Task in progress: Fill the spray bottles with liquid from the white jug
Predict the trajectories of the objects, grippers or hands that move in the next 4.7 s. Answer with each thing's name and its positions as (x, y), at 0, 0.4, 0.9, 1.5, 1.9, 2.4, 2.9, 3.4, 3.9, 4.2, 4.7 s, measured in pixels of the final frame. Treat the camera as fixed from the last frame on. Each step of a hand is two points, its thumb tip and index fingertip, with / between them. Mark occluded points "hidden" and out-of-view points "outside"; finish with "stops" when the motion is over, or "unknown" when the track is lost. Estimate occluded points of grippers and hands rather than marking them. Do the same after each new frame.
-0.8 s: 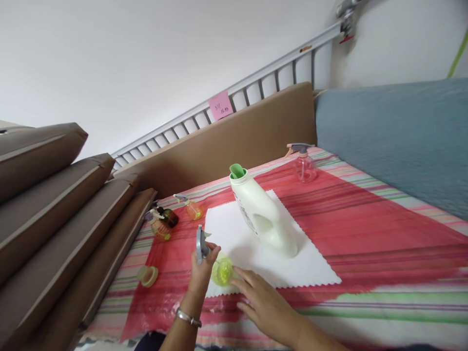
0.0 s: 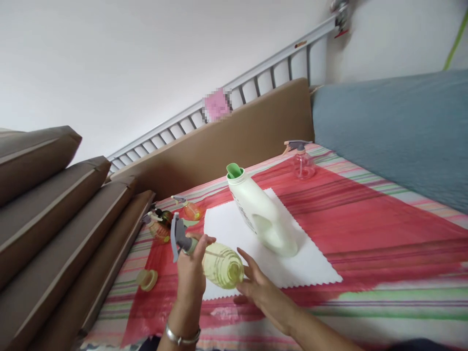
ribbed yellow spray bottle: (222, 265) (231, 276) (233, 273) (230, 280) (231, 275) (234, 269) (234, 275) (233, 269) (237, 276) (238, 276) (244, 294)
grey and green spray head: (193, 240) (188, 237) (188, 237) (185, 236) (179, 239) (176, 236) (178, 238) (180, 241) (186, 237) (188, 238) (207, 236)
right hand: (238, 283)/(236, 252) (250, 291)/(239, 253) (253, 287)/(241, 251) (254, 289)/(229, 279) (263, 283)/(235, 266) (262, 270)/(238, 257) (258, 260)/(231, 269) (258, 267)/(236, 260) (256, 260)/(235, 299) (255, 259)/(243, 303) (255, 274)/(235, 311)

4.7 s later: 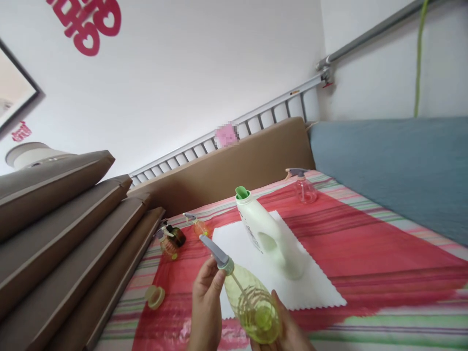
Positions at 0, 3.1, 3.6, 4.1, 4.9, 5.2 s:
ribbed yellow spray bottle: (252, 304) (311, 201) stops
grey and green spray head: (216, 253) (311, 183) stops
smooth yellow spray bottle: (200, 229) (200, 229) (200, 229) (200, 229) (196, 235) (190, 255)
grey and green spray head: (190, 218) (190, 218) (190, 218) (190, 218) (190, 214) (180, 224)

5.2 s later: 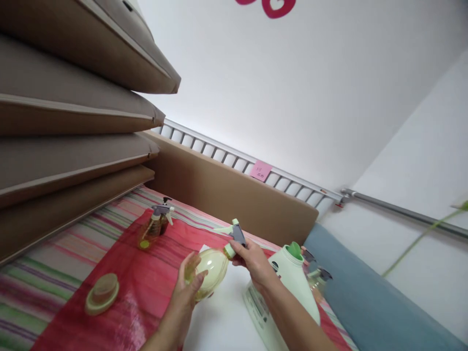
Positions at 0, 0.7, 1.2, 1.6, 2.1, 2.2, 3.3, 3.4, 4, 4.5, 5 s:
white jug with green spout: (287, 297) (287, 297) (287, 297) (287, 297) (287, 297) (287, 297) (287, 297) (287, 297) (287, 297) (287, 297) (297, 301)
smooth yellow spray bottle: (208, 271) (200, 269) (208, 335) (210, 309) (215, 299) (212, 305) (218, 309) (220, 311) (220, 314) stops
grey and green spray head: (236, 234) (235, 242) (210, 266) (202, 261) (190, 254) (190, 253) (196, 288) (204, 289) (191, 275) (191, 278) (192, 279)
left hand: (201, 265)/(191, 251) (197, 272)/(187, 255) (202, 275)/(215, 270) (204, 273)/(208, 263) (194, 259)/(194, 254) (193, 260)/(195, 255) (212, 278)/(213, 265) (218, 286)/(217, 268) (208, 272)/(213, 272) (208, 274)/(214, 276) (208, 274)/(218, 272)
right hand: (232, 239)/(232, 242) (208, 270)/(211, 252) (230, 349)/(204, 307) (203, 333)/(217, 284) (232, 301)/(233, 281) (236, 294)/(219, 282) (230, 325)/(231, 295) (219, 332)/(228, 292) unknown

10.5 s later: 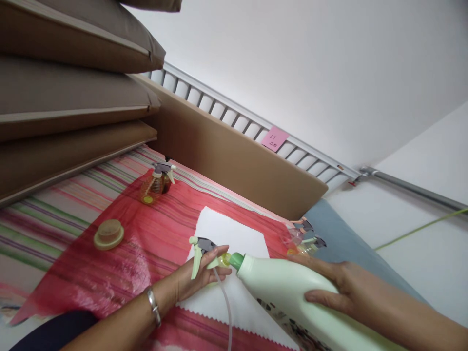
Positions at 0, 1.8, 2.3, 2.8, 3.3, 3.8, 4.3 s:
white jug with green spout: hidden (302, 301) (295, 303) (290, 239) (257, 219) (254, 218) (254, 218)
grey and green spray head: (203, 248) (202, 247) (199, 245) (195, 241) (174, 216) (182, 224) (204, 257)
left hand: (217, 251)/(229, 248) (216, 250)/(228, 248) (212, 245)/(225, 245) (211, 238)/(224, 239) (189, 211)/(207, 211) (197, 221)/(211, 219) (221, 272)/(231, 272)

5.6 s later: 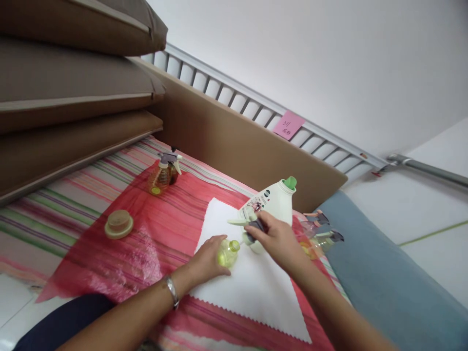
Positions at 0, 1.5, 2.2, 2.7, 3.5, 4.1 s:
grey and green spray head: (252, 227) (239, 233) (237, 233) stops
right hand: (249, 227)/(254, 228) (233, 233)/(233, 230) (231, 234)/(233, 234) (229, 234)/(230, 234) (234, 239)/(233, 243) (234, 237)/(233, 241)

